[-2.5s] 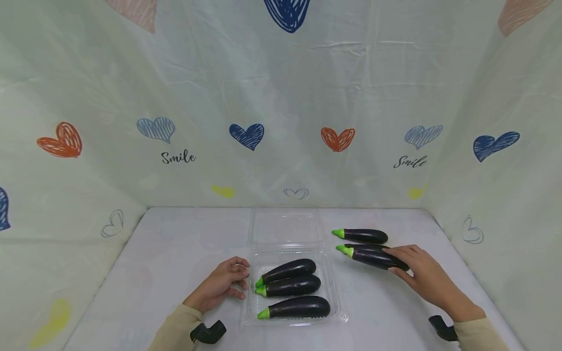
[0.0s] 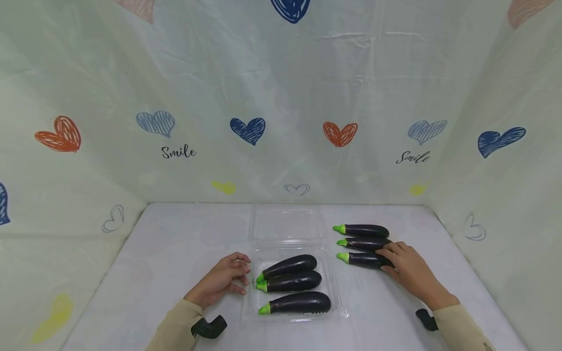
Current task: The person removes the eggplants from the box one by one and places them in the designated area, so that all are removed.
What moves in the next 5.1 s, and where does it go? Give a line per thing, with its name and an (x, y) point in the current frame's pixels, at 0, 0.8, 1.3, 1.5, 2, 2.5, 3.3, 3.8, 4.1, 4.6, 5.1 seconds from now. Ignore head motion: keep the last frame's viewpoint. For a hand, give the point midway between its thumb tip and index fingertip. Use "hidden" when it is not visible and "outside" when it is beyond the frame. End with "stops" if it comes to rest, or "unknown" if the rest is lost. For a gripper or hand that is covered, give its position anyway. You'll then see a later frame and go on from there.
right hand: (380, 263) (380, 259) (378, 256) (378, 255) (373, 255) (348, 259) (312, 269) (300, 269) (297, 270) (295, 271) (291, 272)

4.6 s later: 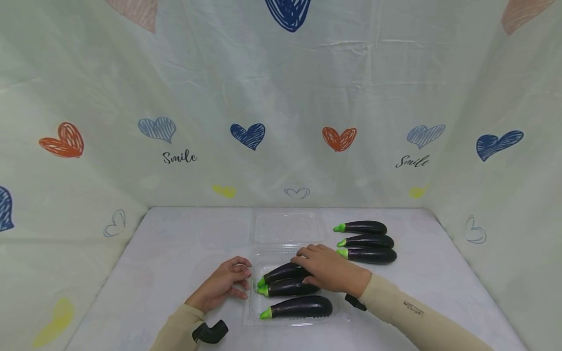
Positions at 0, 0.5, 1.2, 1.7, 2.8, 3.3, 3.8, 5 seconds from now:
dark purple eggplant with green stem: (290, 270) (288, 271) (288, 272) (289, 271) (295, 267) (310, 268) (332, 263) (373, 267)
right hand: (296, 275) (292, 276) (292, 274) (292, 275) (299, 269) (317, 271) (340, 267) (379, 275)

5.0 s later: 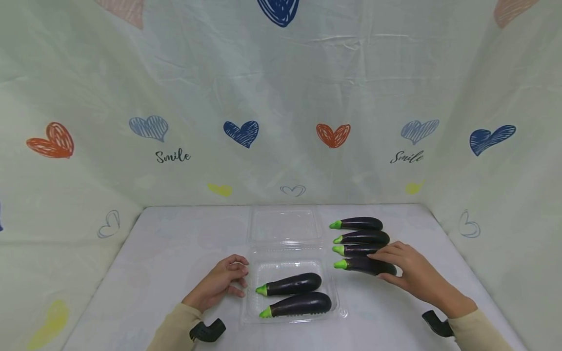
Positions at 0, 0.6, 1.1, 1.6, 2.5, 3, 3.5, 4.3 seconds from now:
right hand: (374, 272) (377, 276) (374, 272) (375, 270) (336, 266) (310, 270) (293, 277) (290, 284)

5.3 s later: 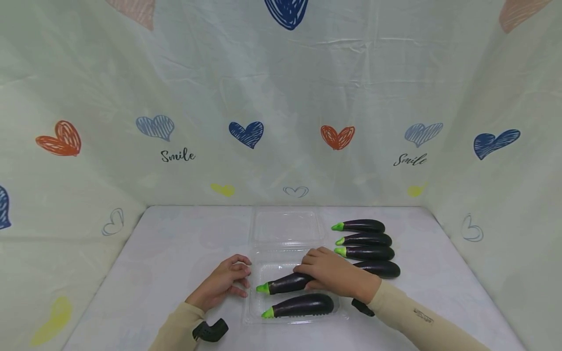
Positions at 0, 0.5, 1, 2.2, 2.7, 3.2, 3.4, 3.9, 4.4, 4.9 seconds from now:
dark purple eggplant with green stem: (292, 282) (300, 278) (314, 274) (359, 269) (377, 271) (382, 281) (380, 285) (375, 287) (374, 282) (375, 280)
right hand: (299, 283) (309, 279) (323, 276) (363, 274) (384, 279) (390, 288) (387, 292) (383, 294) (385, 290) (381, 286)

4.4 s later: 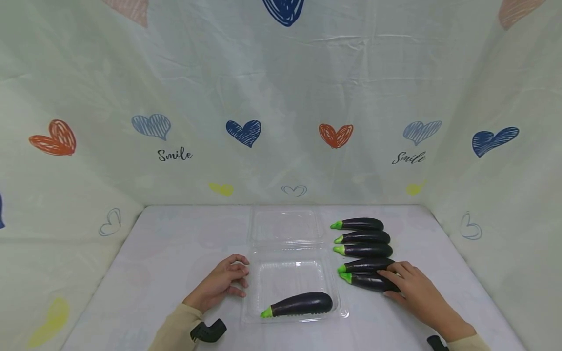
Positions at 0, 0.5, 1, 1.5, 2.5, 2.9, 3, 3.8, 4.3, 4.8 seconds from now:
dark purple eggplant with green stem: (299, 304) (299, 304) (299, 304) (299, 304) (299, 304) (298, 304) (298, 304) (300, 292) (309, 282) (335, 273)
right hand: (383, 288) (380, 284) (353, 277) (320, 281) (297, 299) (298, 305) (298, 306) (301, 295) (313, 285) (340, 278)

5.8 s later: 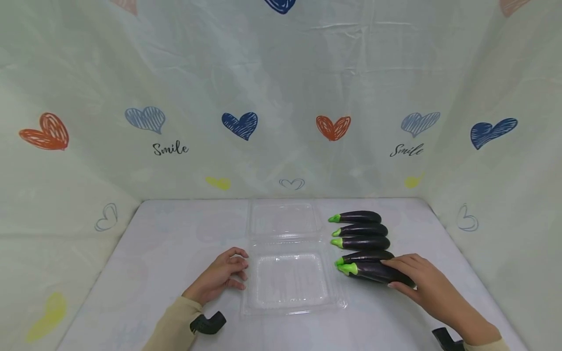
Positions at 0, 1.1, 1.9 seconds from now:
dark purple eggplant with green stem: (378, 272) (379, 295) hidden
right hand: (386, 278) (384, 301) unknown

